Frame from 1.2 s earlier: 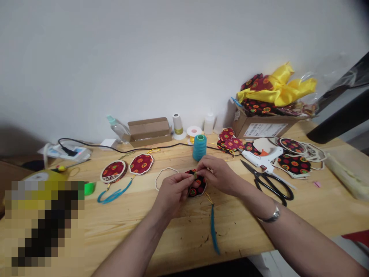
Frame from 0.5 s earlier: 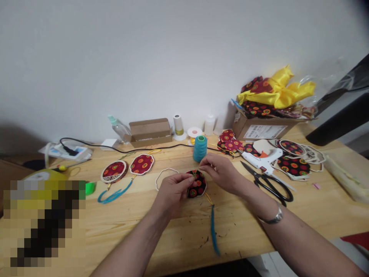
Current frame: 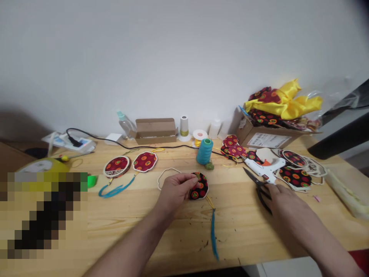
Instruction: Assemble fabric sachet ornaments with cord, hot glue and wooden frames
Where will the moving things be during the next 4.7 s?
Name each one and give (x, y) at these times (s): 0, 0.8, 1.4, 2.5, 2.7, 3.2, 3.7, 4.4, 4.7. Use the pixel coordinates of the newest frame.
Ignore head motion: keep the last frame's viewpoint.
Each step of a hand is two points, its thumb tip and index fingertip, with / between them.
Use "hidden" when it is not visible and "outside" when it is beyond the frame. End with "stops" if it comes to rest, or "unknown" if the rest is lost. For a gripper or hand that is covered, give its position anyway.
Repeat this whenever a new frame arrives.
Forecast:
black scissors: (261, 187) (262, 206) (232, 208) (229, 206) (228, 204) (261, 196) (260, 190) (258, 192) (258, 192)
small olive green cord piece: (199, 178) (201, 180) (203, 181) (203, 181) (203, 182) (201, 179) (185, 166) (177, 161) (177, 163)
left hand: (201, 178)/(199, 180) (203, 180)/(200, 181) (204, 184)/(205, 185) (204, 184)/(206, 186) (204, 185)/(206, 186) (203, 181)/(202, 181) (188, 168)/(187, 168) (180, 165)/(179, 164) (180, 165)/(179, 165)
right hand: (269, 195)/(264, 189) (253, 212)/(255, 206) (220, 214)/(230, 211) (217, 211)/(223, 211) (218, 210)/(223, 213) (258, 201)/(262, 200) (263, 187)/(262, 188) (195, 204)/(203, 173) (188, 205)/(197, 169)

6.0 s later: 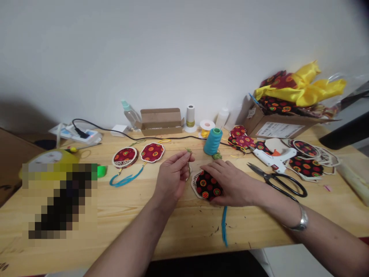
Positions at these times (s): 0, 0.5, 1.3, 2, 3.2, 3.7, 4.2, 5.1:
blue tassel with yellow cord: (224, 219) (224, 219) (224, 219) (225, 217) (232, 184) (235, 186) (243, 198) (240, 190)
small olive green cord piece: (190, 151) (189, 152) (189, 152) (192, 155) (190, 208) (189, 198) (200, 168) (197, 187)
left hand: (193, 154)/(192, 155) (193, 154)/(192, 154) (193, 154)/(192, 155) (196, 156)/(196, 158) (193, 213)/(191, 211) (192, 202)/(193, 201) (205, 169)/(202, 171) (200, 190)/(199, 189)
right hand: (213, 201)/(200, 169) (205, 196)/(200, 163) (208, 199)/(192, 168) (231, 189)/(232, 196) (227, 178)/(228, 181) (222, 172)/(223, 178) (228, 181)/(226, 188) (230, 176)/(232, 181)

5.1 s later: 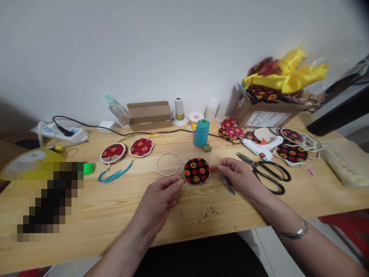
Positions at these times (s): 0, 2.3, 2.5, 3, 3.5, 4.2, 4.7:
blue tassel with yellow cord: (225, 178) (246, 186) (246, 186) (246, 186) hidden hidden hidden
small olive green cord piece: (183, 178) (174, 172) (174, 173) (189, 186) (197, 182) hidden hidden
left hand: (186, 180)/(186, 180) (177, 175)/(178, 168) (176, 175)/(178, 170) (189, 186)/(193, 189) (190, 187)/(198, 189) (189, 184)/(196, 185) (189, 184)/(196, 186)
right hand: (216, 166)/(219, 171) (179, 253)/(178, 255) (203, 178)/(201, 181) (206, 180)/(203, 181) (206, 181)/(206, 185) (206, 180)/(206, 183) (205, 176)/(203, 179)

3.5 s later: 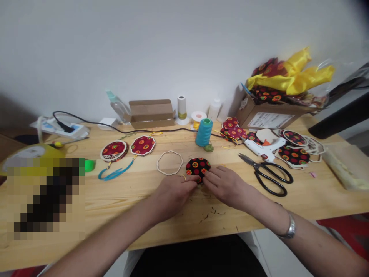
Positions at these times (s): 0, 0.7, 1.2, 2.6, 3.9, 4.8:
right hand: (208, 181)/(208, 185) (208, 180)/(208, 183) (206, 176)/(205, 179) (202, 178)/(202, 179) (207, 179)/(206, 182) (228, 160)/(226, 163)

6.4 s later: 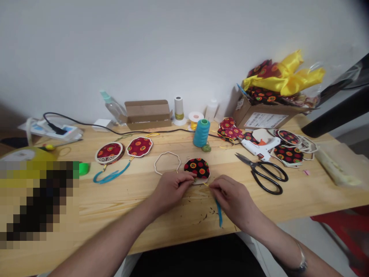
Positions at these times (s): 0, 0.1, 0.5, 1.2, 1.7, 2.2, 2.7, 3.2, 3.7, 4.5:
blue tassel with yellow cord: (218, 206) (218, 214) (203, 183) (204, 186) (205, 188) (209, 202) (203, 193) (230, 164) (241, 175) (241, 175)
small olive green cord piece: hidden hidden hidden hidden hidden hidden hidden (189, 171) (205, 187) (205, 188)
left hand: (192, 181)/(198, 183) (192, 180)/(198, 183) (192, 181)/(198, 183) (193, 181)/(199, 184) (192, 181)/(198, 184) (193, 181)/(198, 183) (192, 182)/(198, 184) (186, 172)/(190, 172) (207, 188)/(206, 196) (211, 188)/(205, 199)
right hand: (214, 187)/(209, 190) (212, 187)/(207, 191) (208, 185)/(204, 192) (204, 186)/(200, 190) (205, 189)/(204, 185) (212, 187)/(210, 190) (209, 195)/(206, 200) (233, 166)/(226, 161) (202, 197)/(197, 183) (205, 186)/(208, 190)

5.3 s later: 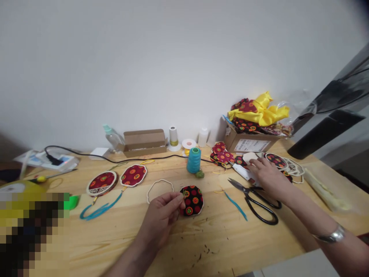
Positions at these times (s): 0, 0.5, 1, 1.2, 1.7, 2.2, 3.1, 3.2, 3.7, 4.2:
white hot glue gun: (244, 172) (255, 162) (263, 159) (230, 195) (215, 206) stops
left hand: (186, 195)/(184, 201) (185, 195)/(183, 200) (184, 195)/(184, 199) (183, 195)/(183, 199) (181, 193)/(182, 195) stops
right hand: (257, 173)/(247, 168) (264, 165)/(255, 157) (247, 168)/(247, 157) (221, 199)/(217, 192) (207, 210)/(209, 203) (207, 212)/(211, 210) (206, 212)/(214, 211) (207, 212)/(215, 211) (207, 214)/(214, 212) (207, 211)/(214, 210)

